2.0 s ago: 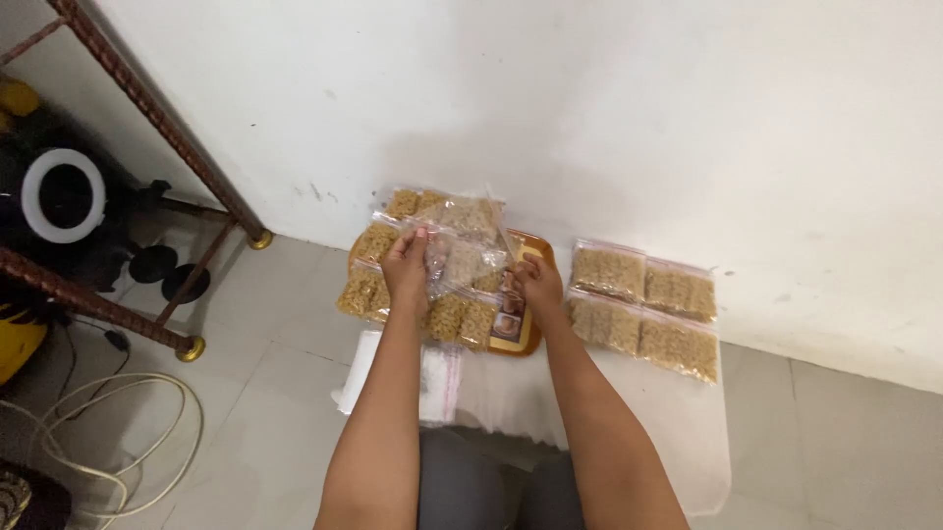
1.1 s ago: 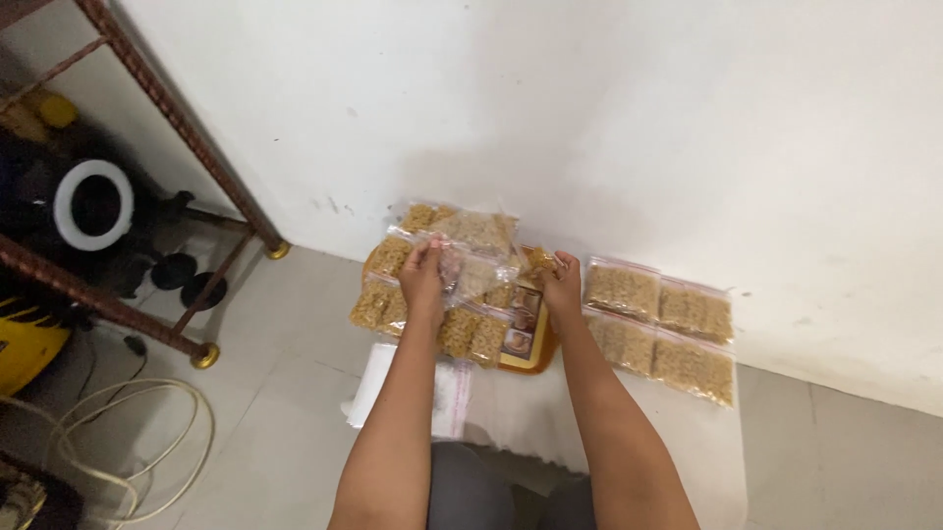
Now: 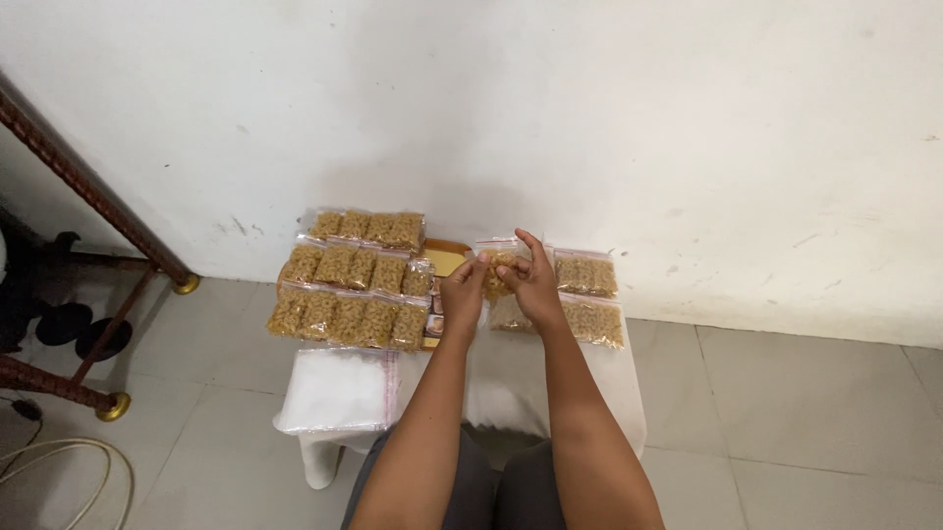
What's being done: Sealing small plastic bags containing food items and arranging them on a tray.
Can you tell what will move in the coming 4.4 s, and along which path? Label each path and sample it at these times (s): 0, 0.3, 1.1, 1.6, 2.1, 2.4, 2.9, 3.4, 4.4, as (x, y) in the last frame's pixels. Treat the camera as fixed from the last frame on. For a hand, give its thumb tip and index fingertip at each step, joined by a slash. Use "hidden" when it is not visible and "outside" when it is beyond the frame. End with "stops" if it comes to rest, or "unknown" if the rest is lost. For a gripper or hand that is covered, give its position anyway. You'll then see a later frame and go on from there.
small macaroni packet: (501, 268) (478, 263) (483, 259) (487, 263) (494, 266) (494, 268) (504, 261) (502, 266) (505, 269)
left hand: (487, 253)/(492, 257) (470, 254)/(471, 255) (487, 259)/(483, 259) (486, 260)/(484, 260) (489, 260)/(488, 262) (490, 263)/(489, 266) (501, 273)/(491, 272) (493, 265)/(488, 268) (482, 265)/(477, 266)
right hand: (499, 269)/(518, 232) (478, 292)/(485, 267) (479, 274)/(486, 269) (484, 269)/(492, 261) (489, 265)/(500, 263) (487, 266)/(494, 264) (496, 256)/(502, 252) (505, 264)/(514, 259) (498, 268)/(508, 265)

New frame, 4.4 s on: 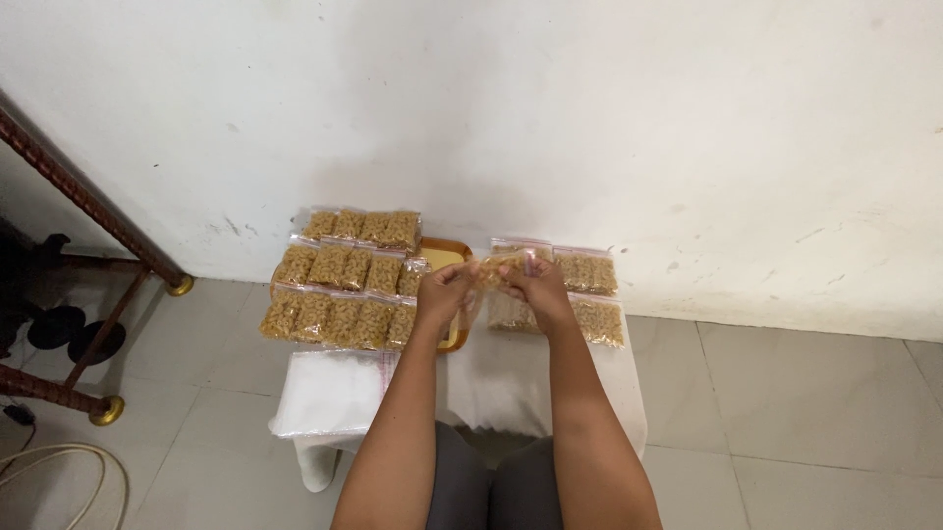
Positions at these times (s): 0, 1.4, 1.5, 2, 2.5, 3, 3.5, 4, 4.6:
large clear zip bag: (483, 297) (477, 299) (476, 298) (479, 301) (481, 305) (482, 303) (486, 309) (480, 301) (448, 289)
small macaroni packet: (502, 268) (487, 278) (485, 278) (485, 278) (480, 282) (488, 281) (480, 284) (475, 283) (432, 279)
left hand: (478, 264)/(474, 265) (476, 283)/(440, 247) (477, 283)/(438, 250) (469, 268)/(471, 269) (487, 283)/(466, 282) (475, 266)/(476, 274) (489, 282)/(484, 282) (476, 281)/(466, 280) (449, 281)/(441, 281)
right hand: (495, 267)/(505, 264) (499, 278)/(503, 277) (499, 279)/(499, 277) (493, 281)/(492, 276) (491, 286)/(492, 284) (499, 286)/(506, 279) (497, 288)/(501, 280) (498, 287)/(504, 278) (483, 275)/(476, 270)

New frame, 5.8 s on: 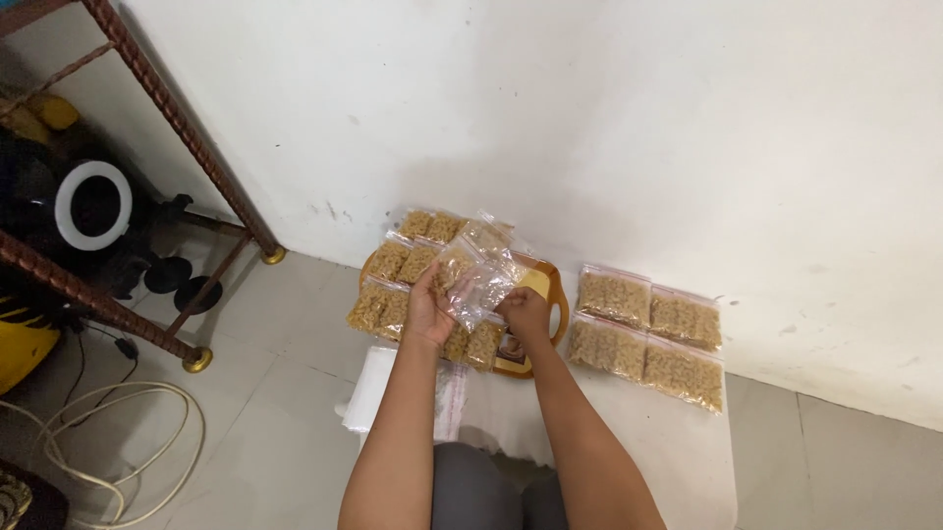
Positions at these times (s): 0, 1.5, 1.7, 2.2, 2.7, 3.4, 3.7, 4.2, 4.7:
large clear zip bag: (474, 274) (550, 285) (548, 283) (537, 276) (540, 278) (561, 288) (569, 295) (563, 300) (564, 309)
small macaroni packet: (454, 271) (527, 284) (525, 283) (513, 277) (516, 279) (536, 287) (546, 291) (540, 288) (544, 297)
small macaroni packet: (501, 299) (663, 313) (670, 313) (640, 297) (645, 298) (679, 305) (673, 306) (654, 301) (649, 299)
left hand: (436, 257)/(450, 262) (545, 293)/(534, 285) (541, 292)/(532, 285) (521, 294)/(515, 287) (524, 294)/(518, 280) (548, 299)/(549, 294) (557, 299)/(549, 293) (540, 294)/(536, 302) (537, 283)/(535, 293)
right hand: (499, 307)/(508, 297) (664, 296)/(667, 289) (661, 292)/(659, 293) (619, 295)/(629, 282) (619, 298)/(633, 279) (670, 297)/(664, 289) (674, 291)/(660, 282) (680, 283)/(647, 272) (620, 300)/(623, 281)

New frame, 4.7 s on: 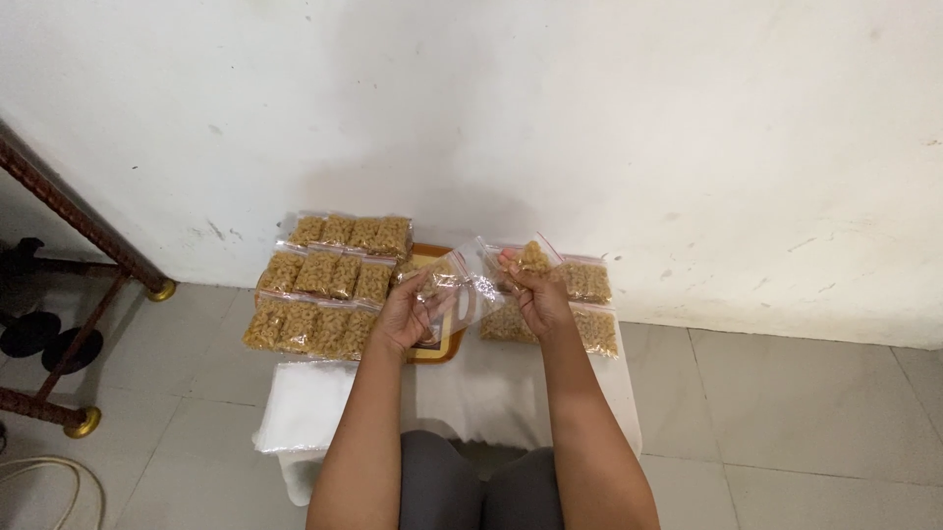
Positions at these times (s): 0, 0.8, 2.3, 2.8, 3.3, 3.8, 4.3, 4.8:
small macaroni packet: (530, 262) (528, 267) (508, 275) (478, 295) (471, 296) (459, 297) stops
left hand: (428, 265)/(429, 275) (414, 263)/(428, 270) (427, 268)/(436, 275) (433, 266)/(454, 275) (435, 265)/(456, 271) (437, 267)/(460, 272) (440, 272)/(455, 272) (466, 313)/(458, 280)
right hand: (508, 268)/(510, 251) (524, 255)/(515, 249) (520, 269)/(522, 262) (485, 282)/(490, 280) (488, 288)/(496, 287) (480, 291)/(483, 291) (478, 299)/(490, 290) (481, 298)/(490, 289)

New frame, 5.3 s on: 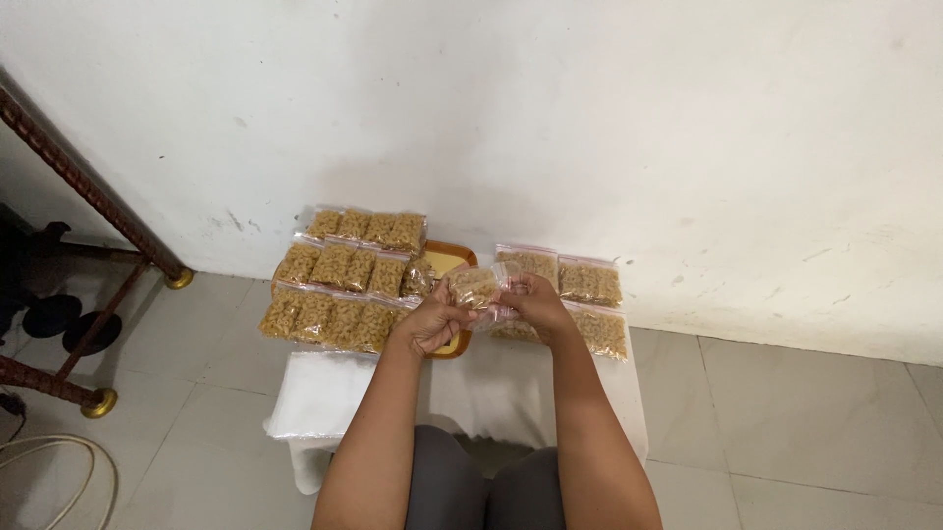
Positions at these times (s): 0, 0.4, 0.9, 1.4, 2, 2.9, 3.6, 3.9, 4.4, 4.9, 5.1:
large clear zip bag: (477, 296) (473, 294) (463, 295) (463, 293) (462, 295) (468, 296) (468, 288) (457, 286) (380, 257) (366, 253) (366, 253)
small macaroni packet: (474, 287) (470, 282) (460, 282) (459, 287) (465, 288) (460, 287) (459, 288) (452, 289) (379, 265) (356, 260) (354, 260)
left hand: (482, 322)/(472, 266) (475, 306)/(470, 274) (471, 285)/(462, 277) (468, 279)/(467, 280) (464, 275)/(471, 287) (476, 293)/(473, 283) (467, 279)/(463, 279) (455, 279)/(455, 281) (361, 258)/(369, 258) (330, 250)/(346, 249) (329, 250)/(344, 249)
right hand: (490, 293)/(498, 284) (490, 295)/(498, 283) (488, 296)/(493, 273) (494, 288)/(498, 274) (489, 287)/(489, 286) (487, 284)/(487, 274) (486, 290)/(487, 274) (481, 287)/(482, 274) (462, 283)/(460, 273) (420, 295)/(418, 299) (431, 292)/(437, 281)

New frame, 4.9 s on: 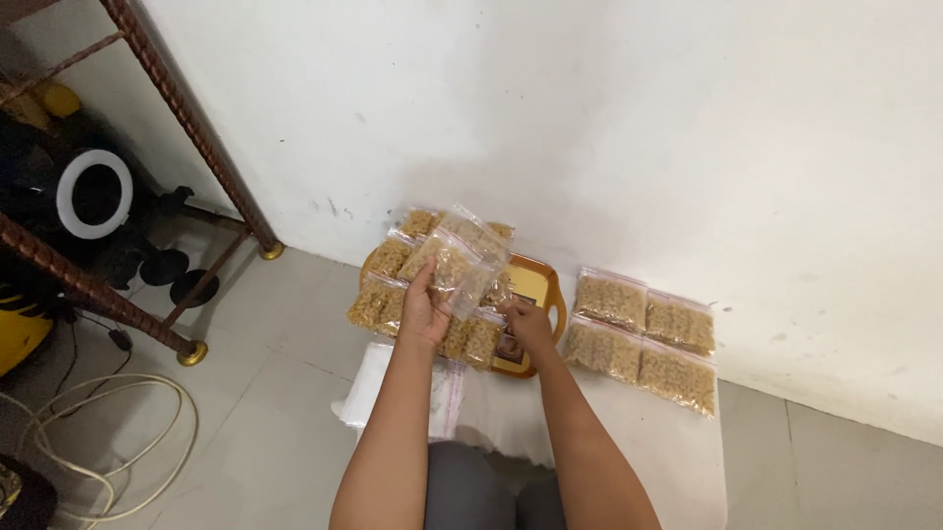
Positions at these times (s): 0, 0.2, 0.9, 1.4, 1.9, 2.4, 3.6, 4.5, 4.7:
large clear zip bag: (461, 261) (460, 260) (493, 268) (536, 280) (538, 283) (522, 274) (533, 284) (554, 302) (545, 310)
small macaroni packet: (451, 266) (449, 266) (487, 277) (530, 290) (528, 293) (510, 284) (525, 293) (539, 308) (537, 312)
small macaroni packet: (495, 291) (503, 292) (613, 298) (653, 318) (650, 305) (633, 301) (629, 306) (621, 306) (610, 313)
left hand: (429, 253)/(443, 253) (427, 252)/(439, 252) (470, 262)/(481, 264) (515, 276)/(524, 280) (516, 276)/(525, 279) (495, 269)/(505, 272) (498, 273)/(520, 276) (513, 278)/(540, 286) (510, 279)/(537, 289)
right hand: (501, 309)/(497, 312) (514, 307)/(521, 297) (634, 291)/(632, 287) (626, 318)/(644, 303) (638, 296)/(640, 279) (603, 300)/(608, 287) (623, 291)/(614, 289) (645, 291)/(635, 288) (636, 293)/(626, 293)

